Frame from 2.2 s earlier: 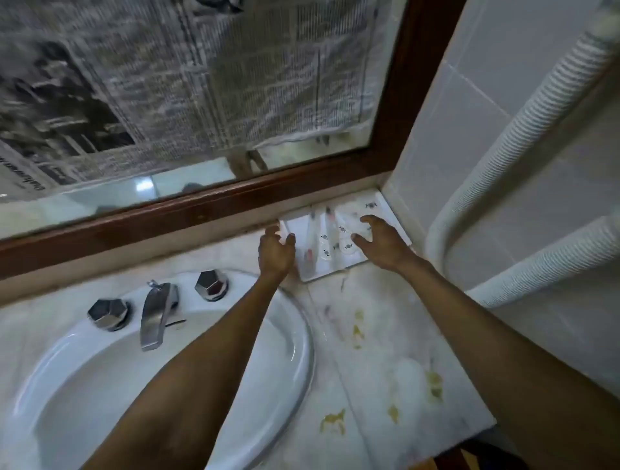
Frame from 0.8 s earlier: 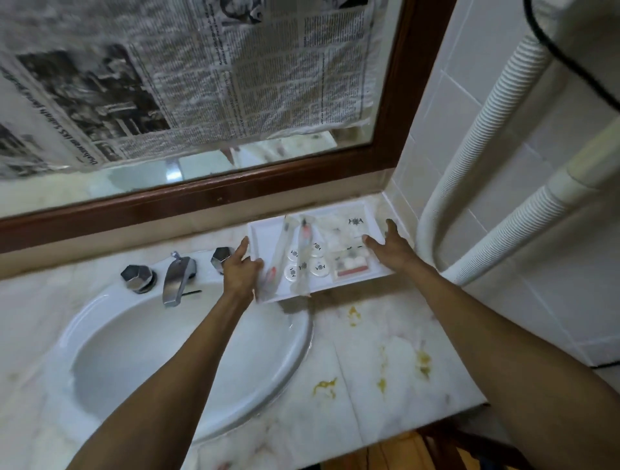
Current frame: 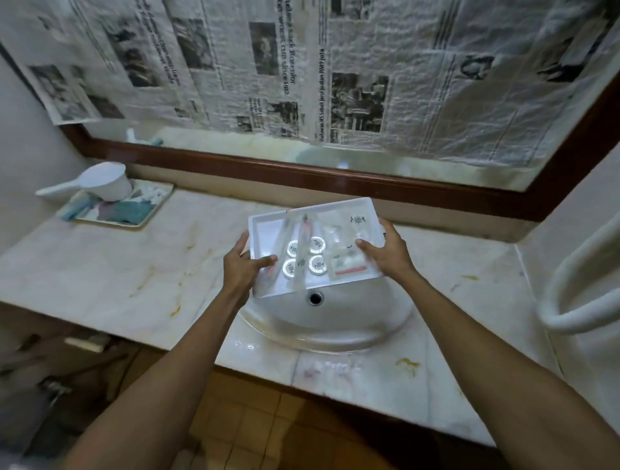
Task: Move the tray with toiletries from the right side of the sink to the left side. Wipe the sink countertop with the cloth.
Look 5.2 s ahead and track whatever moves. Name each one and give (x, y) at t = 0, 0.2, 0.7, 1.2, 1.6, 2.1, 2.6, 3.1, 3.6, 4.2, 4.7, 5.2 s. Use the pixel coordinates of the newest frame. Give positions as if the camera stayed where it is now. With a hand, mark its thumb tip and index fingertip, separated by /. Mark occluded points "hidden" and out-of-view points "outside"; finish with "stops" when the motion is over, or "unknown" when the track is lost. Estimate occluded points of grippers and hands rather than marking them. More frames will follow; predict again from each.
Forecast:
white tray with toiletries: (316, 246) (265, 246) (153, 249) (92, 252) (61, 267) (33, 275) (29, 270) (33, 266) (32, 264) (26, 263) stops
left hand: (280, 262)/(250, 235) (225, 262)/(198, 237) (102, 267)/(76, 249) (40, 268)/(19, 263) (5, 284)/outside outside outside (10, 296)/outside (13, 286)/outside (81, 221)/(81, 217) (144, 211)/(146, 201) (143, 213)/(142, 205)
right hand: (356, 242)/(371, 224) (300, 240)/(317, 221) (181, 236)/(204, 218) (115, 224)/(136, 213) (74, 235)/(94, 232) (38, 241)/(63, 233) (38, 260)/(52, 238) (53, 252)/(58, 233) (49, 246)/(57, 229) (122, 203)/(129, 198) (167, 205)/(178, 198) (164, 204)/(178, 198)

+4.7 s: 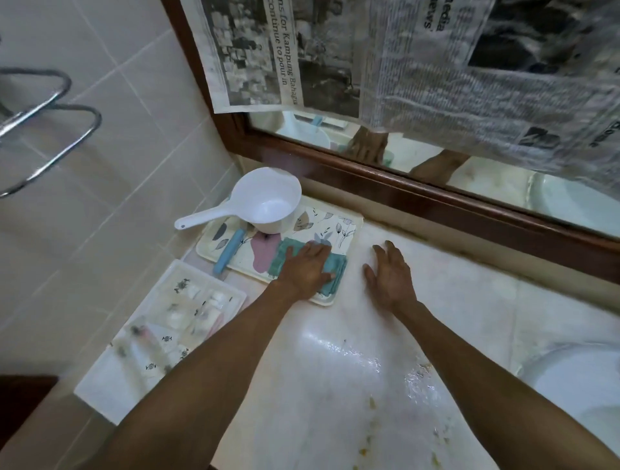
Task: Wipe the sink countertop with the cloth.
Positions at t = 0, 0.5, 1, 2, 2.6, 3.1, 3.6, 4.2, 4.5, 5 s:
teal cleaning cloth: (310, 266) (313, 269) (339, 256) (394, 262) (394, 279) (401, 321) (425, 344) (427, 351) (418, 280) (434, 321)
left hand: (333, 273)/(327, 247) (333, 277)/(322, 255) (346, 254)/(338, 246) (419, 283)/(419, 260) (412, 293)/(420, 278) (415, 345)/(431, 328) (443, 371)/(459, 351) (447, 383)/(463, 363) (444, 295)/(444, 275) (449, 348)/(465, 333)
right hand: (368, 265)/(378, 248) (368, 267)/(378, 248) (391, 265)/(406, 247) (502, 323)/(515, 302) (503, 322)/(515, 304) (509, 325)/(517, 306) (518, 335)/(518, 317) (526, 342)/(526, 325) (550, 353)/(551, 341) (565, 369)/(562, 352)

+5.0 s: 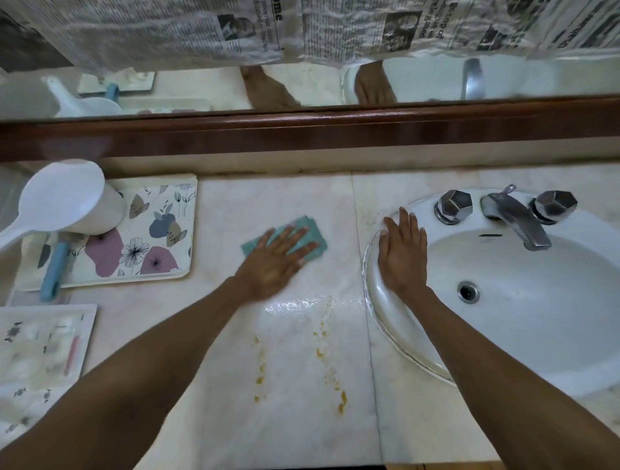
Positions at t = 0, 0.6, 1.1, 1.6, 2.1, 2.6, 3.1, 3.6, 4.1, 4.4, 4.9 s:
teal cleaning cloth: (286, 243) (301, 250) (271, 282) (213, 337) (175, 394) (188, 365) (193, 367) (226, 393) (317, 422) (248, 354) (248, 409)
left hand: (302, 259)/(314, 241) (315, 266)/(328, 249) (285, 297)/(299, 278) (231, 355)/(244, 327) (199, 410)/(206, 376) (216, 363)/(209, 333) (218, 356)/(208, 329) (251, 400)/(253, 364) (341, 443)/(349, 407) (276, 352)/(266, 323) (271, 425)/(278, 388)
right hand: (389, 232)/(389, 220) (385, 247)/(388, 229) (362, 274)/(371, 256) (298, 281)/(302, 261) (278, 306)/(283, 287) (282, 321)/(287, 292) (332, 323)/(336, 297) (413, 336)/(417, 320) (414, 336)/(418, 330) (415, 335)/(418, 327) (419, 340)/(419, 326)

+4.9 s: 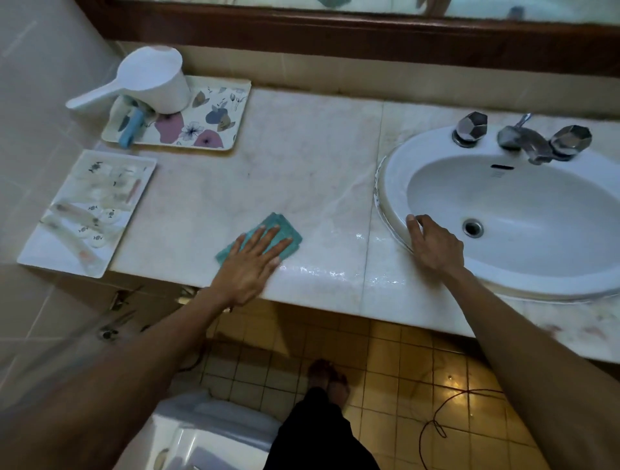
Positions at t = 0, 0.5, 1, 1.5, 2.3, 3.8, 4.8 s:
teal cleaning cloth: (260, 242) (358, 262) (351, 251) (381, 272) (484, 322) outside outside
left hand: (275, 258)/(286, 237) (380, 286)/(388, 261) (377, 250)/(362, 231) (409, 273)/(394, 249) (522, 327)/(494, 295) outside outside
right hand: (413, 217)/(417, 221) (432, 232)/(431, 249) (460, 251)/(461, 268) (537, 284)/(526, 282) (586, 308)/(576, 281) outside outside

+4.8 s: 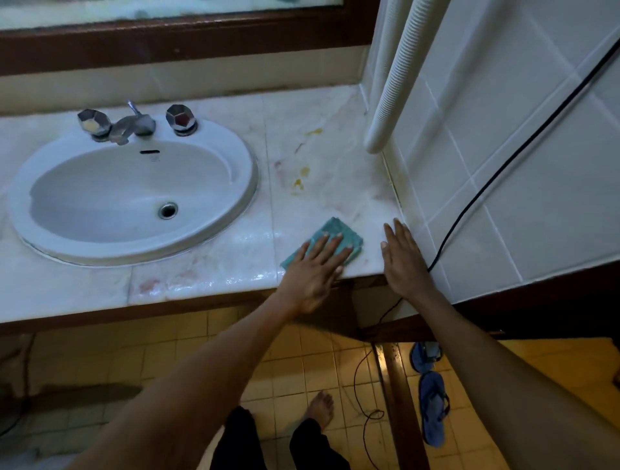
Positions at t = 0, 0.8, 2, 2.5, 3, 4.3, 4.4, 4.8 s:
teal cleaning cloth: (324, 246) (331, 235) (293, 171) (301, 147) (292, 147) (292, 105) (303, 106) (314, 98)
left hand: (339, 268)/(349, 245) (340, 252)/(354, 235) (312, 174)/(306, 157) (317, 155)/(321, 141) (302, 154)/(311, 141) (310, 104)/(303, 89) (319, 114)/(319, 98) (329, 104)/(334, 91)
right hand: (386, 243)/(389, 225) (403, 244)/(404, 236) (365, 191)/(376, 190) (368, 190)/(379, 185) (353, 188)/(366, 180) (335, 134)/(350, 129) (339, 135)/(352, 129) (348, 134)/(361, 129)

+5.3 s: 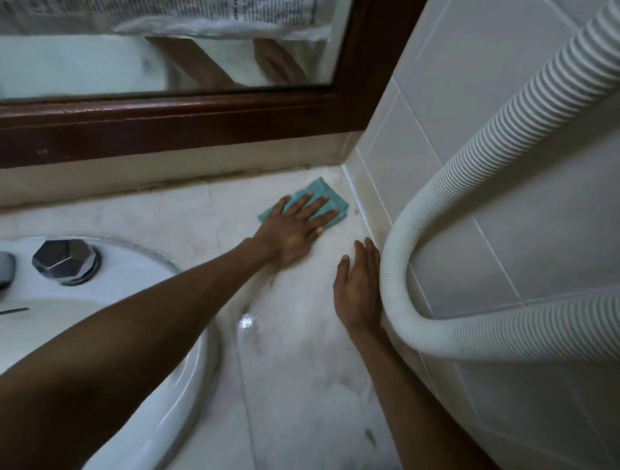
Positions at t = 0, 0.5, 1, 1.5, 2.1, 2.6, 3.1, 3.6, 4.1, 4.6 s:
teal cleaning cloth: (306, 206) (314, 221) (293, 243) (290, 274) outside outside outside outside outside outside
left hand: (321, 225)/(333, 205) (329, 246)/(341, 226) (311, 268)/(318, 239) (321, 294)/(319, 264) outside outside outside outside outside outside
right hand: (349, 258)/(360, 245) (356, 267)/(365, 249) (342, 275)/(350, 261) (355, 341)/(358, 320) (318, 463)/(328, 415) outside outside outside outside outside

